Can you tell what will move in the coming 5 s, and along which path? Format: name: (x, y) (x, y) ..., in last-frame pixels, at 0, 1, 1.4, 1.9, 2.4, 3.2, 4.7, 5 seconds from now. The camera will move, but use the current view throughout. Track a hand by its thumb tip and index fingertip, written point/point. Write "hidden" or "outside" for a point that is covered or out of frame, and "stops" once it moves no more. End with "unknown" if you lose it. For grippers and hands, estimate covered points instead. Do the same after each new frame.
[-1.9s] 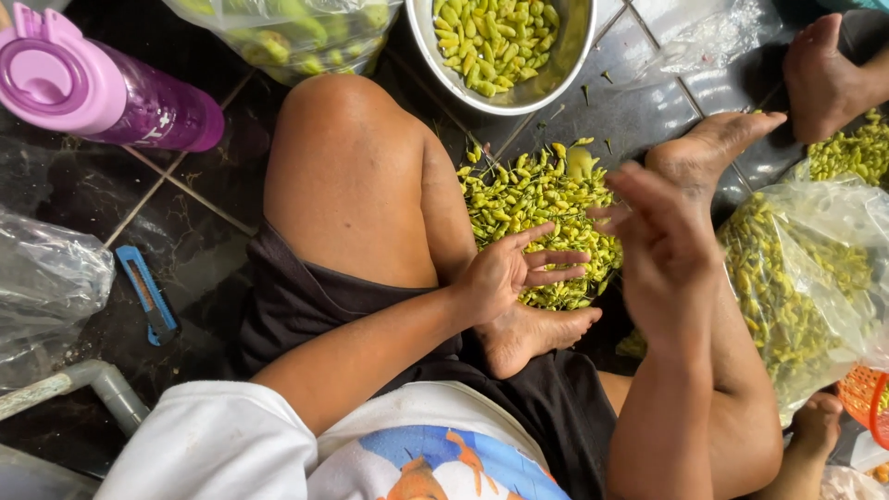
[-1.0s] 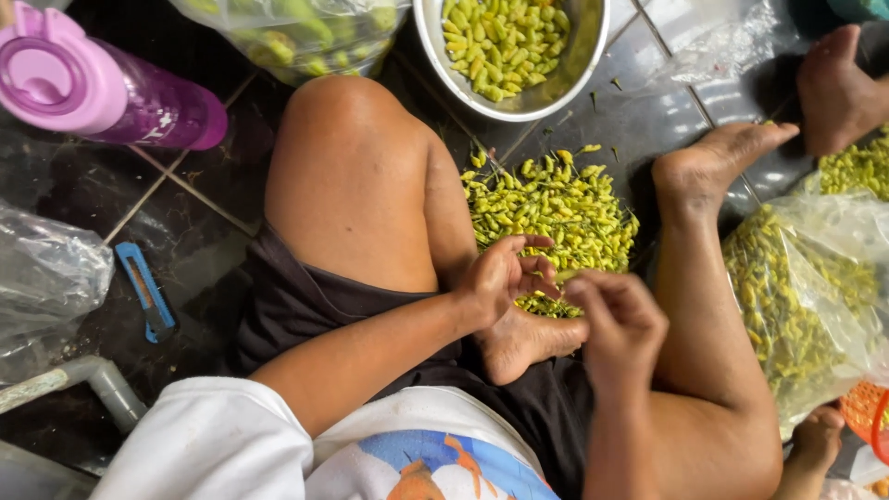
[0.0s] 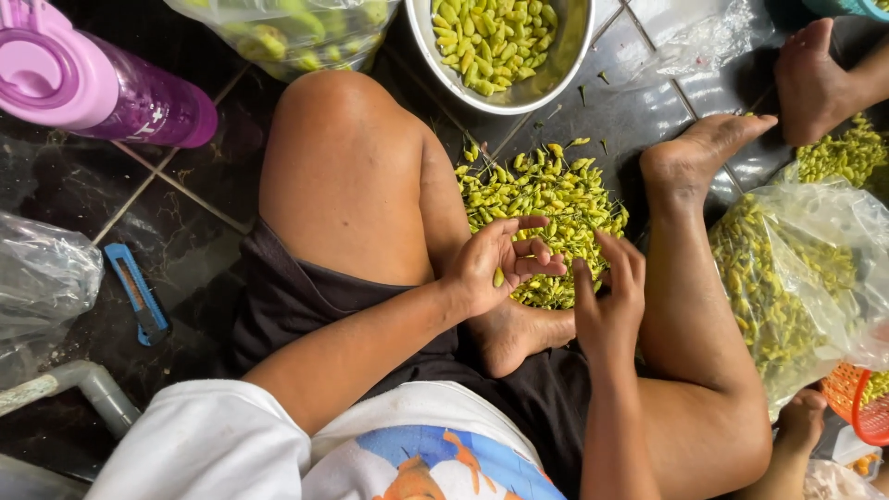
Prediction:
left hand: (516, 219)/(540, 218) (515, 216)/(549, 219) (521, 225)/(549, 223) (531, 226)/(570, 214) (517, 226)/(534, 207) (505, 230)/(533, 229) stops
right hand: (581, 258)/(593, 233) (525, 281)/(525, 276) (499, 281)/(496, 277) (587, 288)/(585, 276) (497, 282)/(505, 260) (568, 230)/(575, 224) (517, 272)/(524, 267) (495, 264)/(500, 271)

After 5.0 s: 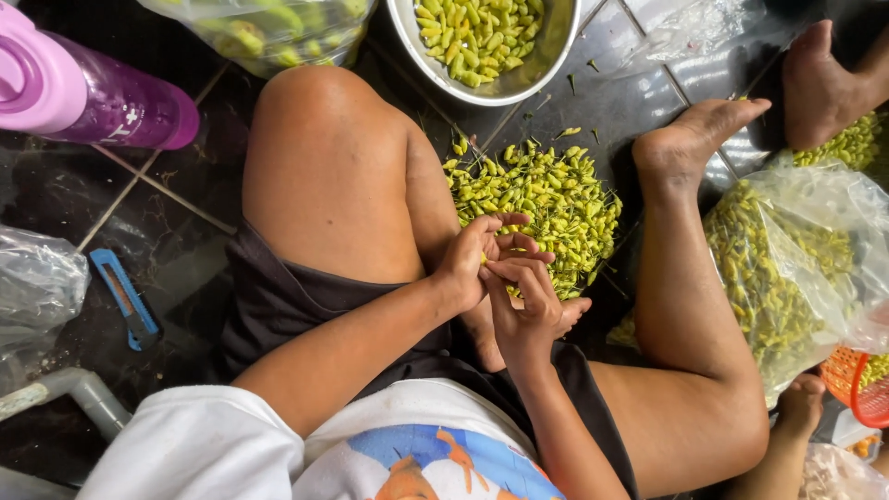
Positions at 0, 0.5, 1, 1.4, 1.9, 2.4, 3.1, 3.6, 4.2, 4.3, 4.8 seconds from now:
left hand: (501, 223)/(526, 220) (500, 212)/(528, 203) (494, 204)/(537, 192) (497, 204)/(542, 198) (514, 223)/(549, 218) (520, 222)/(554, 213) (516, 217)/(537, 219) (506, 216)/(542, 213) (501, 216)/(539, 210) (498, 217)/(536, 208) (516, 228)/(557, 218)
right hand: (487, 259)/(493, 265) (545, 267)/(548, 257) (571, 201)/(580, 200) (505, 272)/(514, 265) (487, 282)/(483, 281) (538, 226)/(532, 211) (456, 187)/(460, 175) (581, 216)/(587, 200) (512, 274)/(508, 272) (504, 278)/(499, 278) (518, 301)/(521, 293)

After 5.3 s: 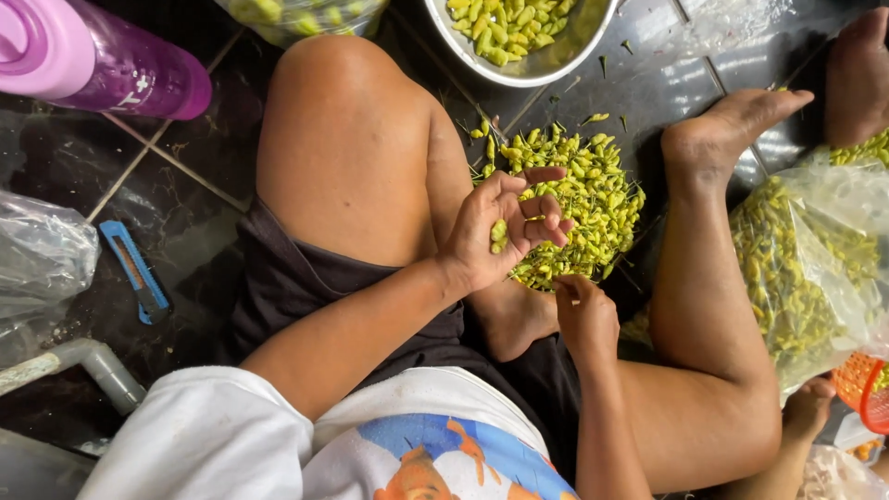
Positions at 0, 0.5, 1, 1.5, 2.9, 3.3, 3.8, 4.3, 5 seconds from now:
handful of small yellow-green chilies: (499, 236) (486, 242) (490, 238) (499, 246) (499, 249) (500, 254) (510, 262) (517, 258) (571, 170)
left hand: (523, 181)/(559, 171) (504, 182)/(543, 175) (506, 180)/(545, 173) (518, 186)/(560, 183) (509, 184)/(555, 181) (511, 191)/(553, 188) (533, 212)/(573, 214) (544, 227)/(584, 218) (576, 288)/(612, 236)
right hand: (560, 285)/(559, 281) (552, 283)/(557, 286) (540, 279)/(548, 276) (551, 292)/(553, 270) (519, 262)/(531, 264) (515, 269)/(520, 274) (517, 289)/(518, 290) (582, 297)/(574, 271) (750, 111)/(743, 99)

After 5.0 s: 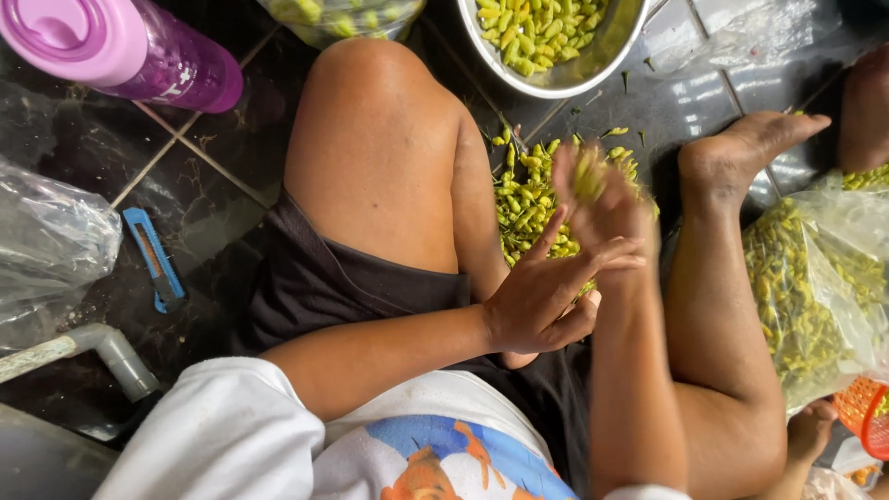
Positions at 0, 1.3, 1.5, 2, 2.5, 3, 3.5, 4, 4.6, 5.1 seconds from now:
handful of small yellow-green chilies: hidden hidden hidden (512, 257) (522, 243) (518, 251) (526, 250) (539, 251) (533, 247) (532, 251)
small green chili: hidden hidden hidden hidden hidden hidden hidden (616, 282) (581, 273) (535, 262)
left hand: (598, 295)/(637, 246) (556, 215)/(578, 211) (554, 209)/(572, 204) (559, 209)/(574, 197) (548, 197)/(575, 188) (553, 198)/(577, 186) (562, 193)/(601, 184) (577, 198)/(615, 192) (567, 195)/(607, 199) (564, 189)/(609, 187)
right hand: (773, 126)/(764, 114) (842, 122)/(810, 106) (857, 129)/(821, 108) (886, 125)/(827, 107) (874, 125)/(827, 106) (871, 126)/(827, 98) (875, 125)/(827, 92) (866, 123)/(827, 103) (862, 121)/(819, 104) (860, 119)/(817, 106)

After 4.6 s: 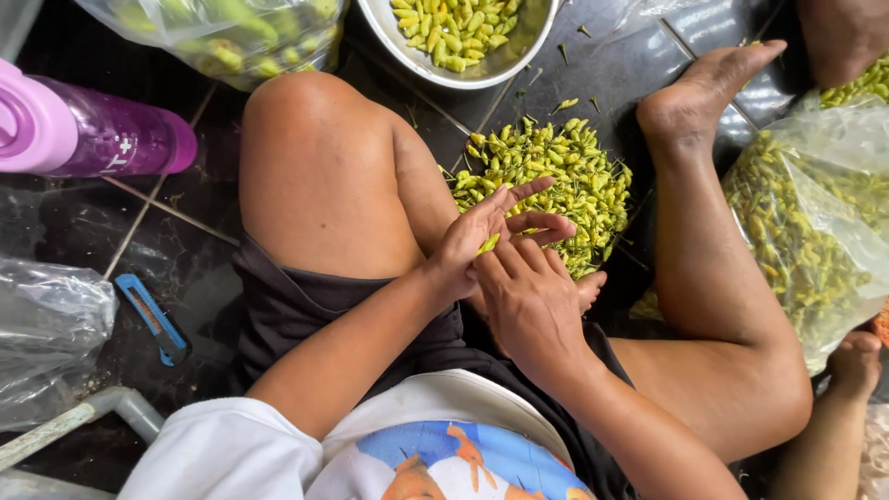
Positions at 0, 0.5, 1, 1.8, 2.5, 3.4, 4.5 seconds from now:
small green chili: (547, 260) (487, 258) (493, 253) hidden hidden hidden hidden
left hand: (507, 189)/(548, 183) (497, 184)/(541, 173) (500, 182)/(543, 172) (492, 185)/(537, 175) (491, 188)/(529, 179) (496, 189)/(533, 180) (531, 222)/(576, 214)

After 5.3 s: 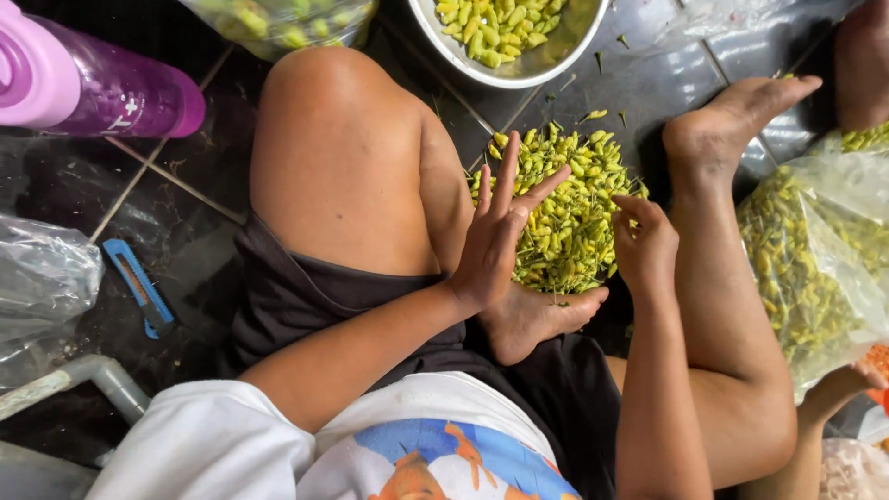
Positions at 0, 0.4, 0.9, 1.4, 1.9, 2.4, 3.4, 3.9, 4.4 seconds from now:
left hand: (521, 207)/(565, 163) (523, 209)/(533, 151) (527, 210)/(550, 170) (529, 206)/(538, 169) (517, 194)/(533, 168) (528, 192)/(574, 181) (523, 192)/(568, 175) (532, 204)/(573, 193) (527, 188)/(572, 177)
right hand: (609, 212)/(613, 193) (574, 242)/(582, 230) (604, 252)/(599, 250) (503, 280)/(513, 258) (504, 267)/(508, 267) (604, 269)/(607, 247) (531, 272)/(533, 262) (511, 288)/(511, 291) (609, 284)/(611, 276)

